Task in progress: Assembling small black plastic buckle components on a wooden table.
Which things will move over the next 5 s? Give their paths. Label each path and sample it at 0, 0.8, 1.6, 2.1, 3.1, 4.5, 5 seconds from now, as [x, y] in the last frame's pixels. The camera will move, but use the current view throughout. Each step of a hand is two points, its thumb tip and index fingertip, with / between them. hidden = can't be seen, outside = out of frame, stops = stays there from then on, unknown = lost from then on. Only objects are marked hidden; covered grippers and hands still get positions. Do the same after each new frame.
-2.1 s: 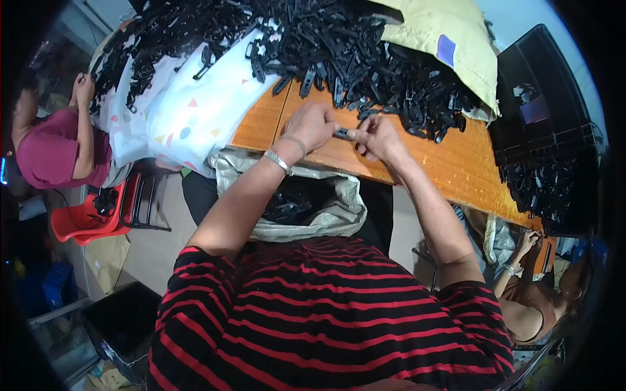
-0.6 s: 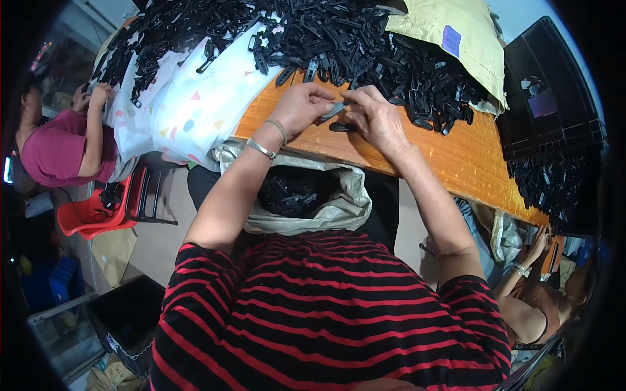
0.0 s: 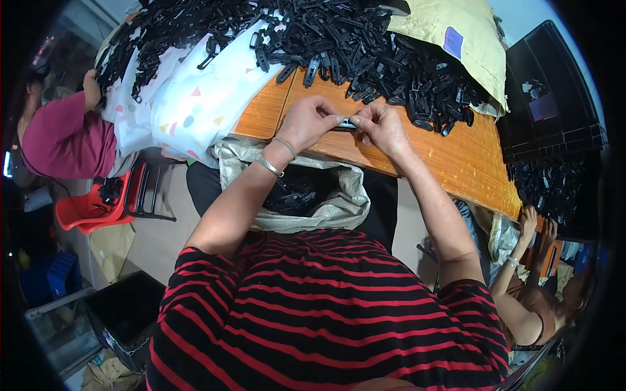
black plastic buckle piece: hidden hidden hidden hidden [346, 87] [318, 105] [317, 113]
black plastic buckle frame: hidden hidden hidden hidden [371, 112] [345, 122] [336, 117]
left hand: [339, 118]/[331, 117] [343, 123]/[332, 123] [346, 111]/[336, 112] [341, 118]/[331, 116] [341, 99]/[342, 92] [320, 110]/[314, 99] [319, 103]/[312, 109]
right hand: [353, 116]/[359, 122] [351, 122]/[362, 126] [357, 114]/[365, 123] [351, 119]/[362, 125] [372, 119]/[373, 109] [352, 121]/[346, 111] [338, 107]/[338, 102]

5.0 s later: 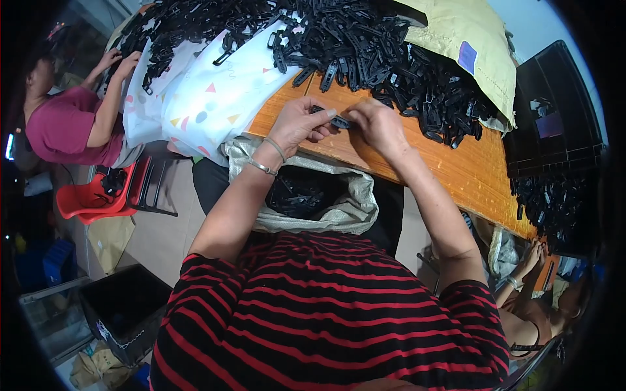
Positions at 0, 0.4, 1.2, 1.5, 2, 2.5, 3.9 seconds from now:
black plastic buckle piece: [331, 117] [350, 116] [352, 127] hidden hidden hidden hidden
left hand: [333, 108]/[326, 113] [345, 111]/[339, 112] [343, 122]/[329, 119] [230, 161]/[231, 164] [259, 168]/[270, 168] [242, 169]/[249, 164] [303, 93]/[301, 70]
right hand: [351, 113]/[352, 108] [357, 112]/[360, 118] [353, 123]/[360, 125] [345, 189]/[348, 181] [345, 184]/[337, 189] [373, 181]/[367, 179] [380, 105]/[381, 91]

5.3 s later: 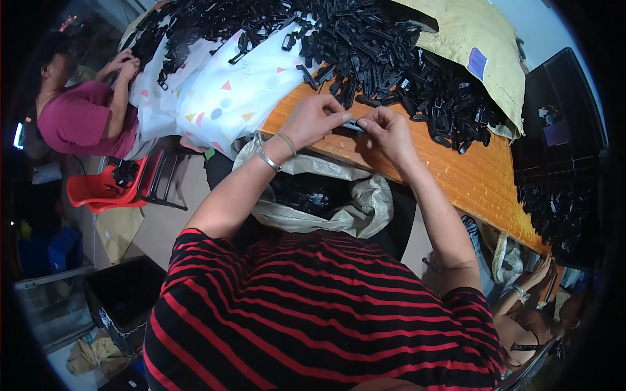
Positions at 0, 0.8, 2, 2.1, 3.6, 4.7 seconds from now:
black plastic buckle piece: hidden hidden [339, 116] [340, 117] [343, 163] hidden
black plastic buckle frame: hidden hidden [364, 127] [365, 127] [346, 168] hidden
left hand: [346, 116]/[340, 117] [341, 124]/[327, 121] [337, 125]/[332, 127] [338, 126]/[332, 127] [340, 147]/[335, 142] [343, 121]/[340, 110]
right hand: [359, 120]/[362, 124] [347, 127]/[362, 129] [374, 119]/[377, 129] [374, 120]/[378, 130] [355, 160]/[367, 160] [363, 123]/[367, 119]

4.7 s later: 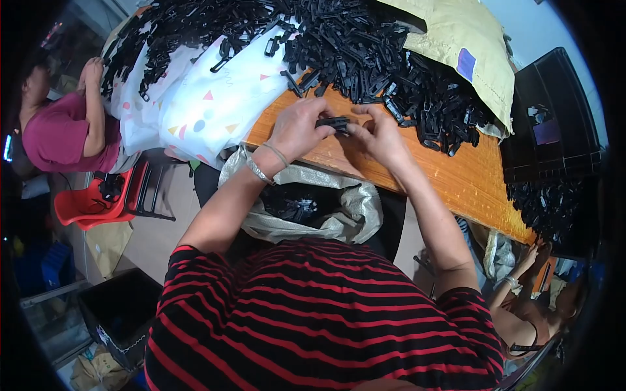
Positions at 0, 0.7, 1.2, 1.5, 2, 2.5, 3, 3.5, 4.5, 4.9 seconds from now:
black plastic buckle piece: hidden hidden hidden [323, 85] [329, 116] [355, 103] [379, 119] [355, 119] [329, 175] hidden
black plastic buckle frame: hidden hidden hidden [375, 96] [343, 131] [353, 120] [353, 119] [356, 125] [328, 177] hidden
left hand: [330, 127]/[326, 115] [335, 123]/[325, 120] [321, 133]/[312, 130] [326, 97]/[318, 90] [320, 121]/[316, 118] [345, 106]/[343, 107] [349, 114]/[352, 104] [351, 120]/[349, 106] [318, 143]/[312, 139] [291, 86]/[294, 73]
right hand: [350, 128]/[354, 123] [349, 123]/[355, 129] [352, 145]/[359, 147] [374, 101]/[380, 95] [344, 136]/[349, 134] [364, 108]/[365, 107] [381, 113]/[378, 117] [364, 117]/[363, 119] [352, 154]/[363, 153] [392, 115]/[397, 108]

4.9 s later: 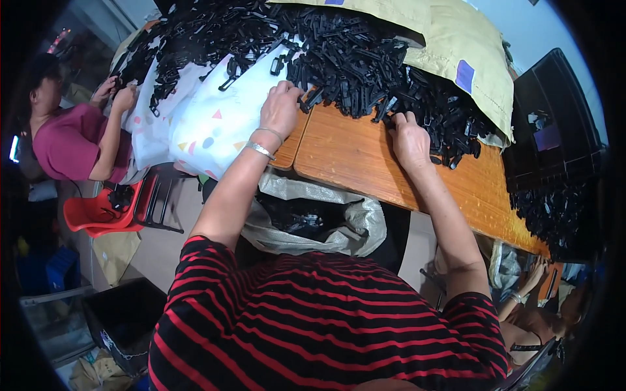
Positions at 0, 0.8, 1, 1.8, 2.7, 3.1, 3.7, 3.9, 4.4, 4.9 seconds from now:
black plastic buckle piece: [298, 100] [336, 137] [335, 138] [344, 138] [351, 146] hidden hidden hidden hidden hidden
black plastic buckle frame: hidden [376, 125] [375, 127] [347, 147] [350, 150] hidden hidden hidden hidden hidden
black plastic buckle piece: hidden hidden hidden hidden hidden [325, 99] [337, 139] [337, 145] [363, 142] [359, 139]
black plastic buckle frame: hidden hidden hidden [375, 126] [375, 126] [373, 125] [355, 142] [353, 143] [363, 147] [359, 143]
left hand: [296, 103]/[299, 91] [327, 143]/[322, 139] [327, 144]/[322, 140] [330, 138]/[327, 133] [344, 142]/[334, 141] [328, 102]/[316, 97] [335, 127]/[332, 123] [327, 137]/[327, 131] [356, 139]/[353, 137] [351, 131]/[344, 127]
right hand: [394, 130]/[398, 122] [383, 133]/[389, 125] [382, 135]/[388, 127] [360, 145]/[367, 140] [354, 145]/[365, 150] [372, 129]/[380, 120] [352, 152]/[364, 139] [355, 152]/[363, 142] [369, 144]/[370, 143] [365, 134]/[369, 142]

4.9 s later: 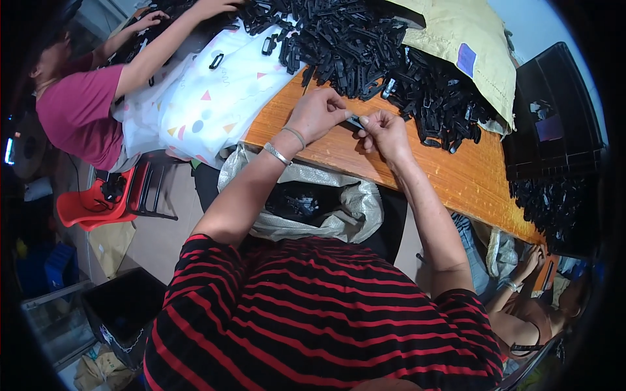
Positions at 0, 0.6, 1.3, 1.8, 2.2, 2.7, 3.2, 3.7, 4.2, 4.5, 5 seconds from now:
black plastic buckle piece: hidden hidden hidden [348, 103] [363, 103] [356, 130] [360, 130] [346, 150] hidden hidden hidden
black plastic buckle frame: hidden hidden [398, 123] [350, 132] [356, 131] [353, 136] [359, 134] [346, 154] hidden hidden hidden
black plastic buckle piece: hidden hidden hidden hidden hidden hidden hidden hidden [348, 100] [349, 112] [335, 108]
black plastic buckle frame: hidden hidden hidden hidden hidden hidden hidden hidden [416, 123] [386, 116] [378, 115]
left hand: [347, 112]/[339, 108] [348, 115]/[338, 112] [329, 98]/[332, 88] [341, 100]/[344, 95] [355, 102]/[355, 99] [352, 123]/[346, 122] [355, 120]/[346, 119] [338, 139]/[328, 135] [342, 98]/[350, 89] [338, 109]/[342, 103] [330, 112]/[329, 104]
right hand: [361, 115]/[366, 124] [355, 116]/[364, 125] [396, 127]/[401, 119] [350, 135]/[354, 129] [369, 108]/[369, 96] [364, 128]/[369, 134] [364, 128]/[374, 134] [351, 148]/[360, 153] [413, 129]/[421, 121] [386, 123]/[392, 113] [382, 121]/[383, 110]

